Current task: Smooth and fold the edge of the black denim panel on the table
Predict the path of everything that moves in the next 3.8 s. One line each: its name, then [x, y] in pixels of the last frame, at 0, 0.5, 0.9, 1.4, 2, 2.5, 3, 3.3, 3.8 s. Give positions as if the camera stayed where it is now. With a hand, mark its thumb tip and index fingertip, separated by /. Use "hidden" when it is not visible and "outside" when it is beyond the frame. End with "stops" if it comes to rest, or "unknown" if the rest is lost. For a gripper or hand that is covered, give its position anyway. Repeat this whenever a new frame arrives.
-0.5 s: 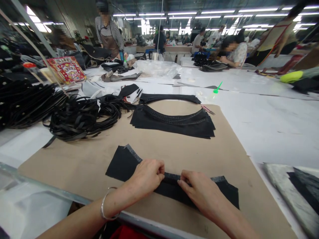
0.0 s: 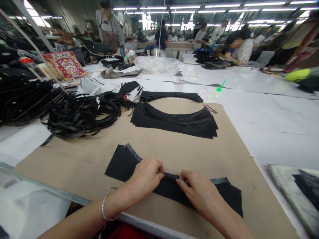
left hand: [160, 174]/[163, 177] [160, 175]/[162, 177] [162, 176]/[162, 177] [162, 176]/[162, 177] [161, 175]/[161, 169] [169, 189]/[176, 188] [159, 189]/[182, 184] [160, 189]/[183, 183] [166, 188]/[186, 184]
right hand: [181, 179]/[183, 187] [180, 179]/[180, 187] [182, 179]/[181, 189] [183, 179]/[181, 189] [183, 179]/[181, 185] [183, 182]/[186, 183] [209, 186]/[212, 189] [209, 187]/[212, 191] [209, 186]/[213, 187]

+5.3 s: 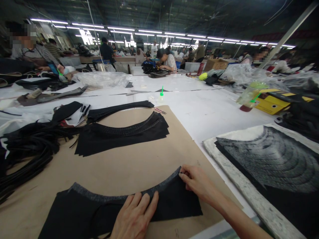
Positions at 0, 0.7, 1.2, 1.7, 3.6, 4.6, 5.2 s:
narrow black strip: [128, 200] [128, 201] [136, 199] [126, 206] [121, 203] [118, 204] [120, 202]
left hand: [147, 213]/[157, 193] [146, 211]/[158, 193] [151, 214]/[158, 193] [103, 212]/[110, 200] [90, 205]/[91, 197] [70, 198]/[74, 198] [72, 197]/[74, 197]
right hand: [183, 176]/[182, 179] [183, 176]/[182, 175] [175, 175]/[175, 177] [153, 198]/[144, 197] unknown

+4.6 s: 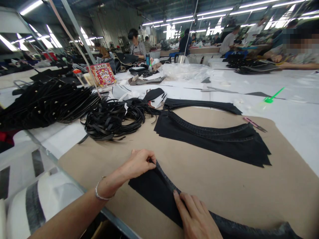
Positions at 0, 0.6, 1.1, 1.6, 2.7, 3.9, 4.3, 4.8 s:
black denim panel with curved edge: [188, 218] [188, 218] [188, 218] [188, 218] [188, 218] [180, 205] stops
narrow black strip: [192, 206] [193, 205] [190, 202] [185, 200] [183, 198] hidden hidden hidden
left hand: [153, 165]/[155, 167] [153, 165]/[154, 166] [155, 165]/[153, 160] [151, 159]/[152, 161] [147, 156]/[155, 151] [146, 158]/[153, 163] [142, 154]/[152, 159] [140, 155]/[150, 158]
right hand: [192, 214]/[175, 193] [190, 208]/[175, 193] [178, 201]/[165, 181] [165, 193]/[157, 173] [164, 178]/[159, 167] [163, 177]/[154, 170] [162, 178]/[154, 166] [162, 178]/[154, 164]

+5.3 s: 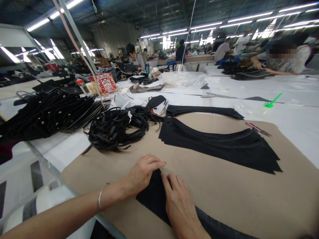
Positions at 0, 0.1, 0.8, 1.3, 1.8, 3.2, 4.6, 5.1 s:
black denim panel with curved edge: [191, 220] [192, 221] [200, 232] [204, 234] [207, 235] [209, 238] outside outside
left hand: [153, 165]/[164, 165] [157, 172]/[168, 171] [156, 182]/[171, 185] [165, 189]/[176, 191] [163, 195]/[180, 198] [183, 213]/[199, 213] outside/[215, 238] outside
right hand: [172, 189]/[162, 174] [173, 189]/[164, 174] [179, 196]/[172, 196] [182, 198]/[173, 198] [190, 207]/[181, 207] [217, 229]/[209, 234] outside outside

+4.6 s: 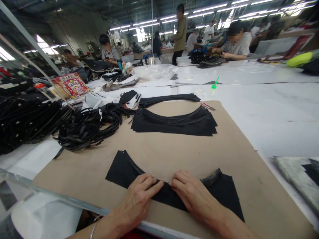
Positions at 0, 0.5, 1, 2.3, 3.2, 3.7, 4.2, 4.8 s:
black denim panel with curved edge: [167, 195] [168, 195] [157, 190] [154, 187] [149, 181] [148, 179] stops
left hand: [151, 191]/[165, 184] [155, 192]/[169, 185] [151, 181]/[163, 182] [165, 194]/[179, 190] [171, 197]/[182, 196] [176, 205]/[189, 197] [178, 203]/[190, 199] [187, 204]/[200, 202]
right hand: [175, 186]/[173, 193] [182, 189]/[181, 194] [175, 191]/[169, 193] [195, 198]/[192, 203] [188, 201]/[187, 204] [197, 204]/[195, 209] [206, 206]/[203, 210] [214, 210]/[208, 212]

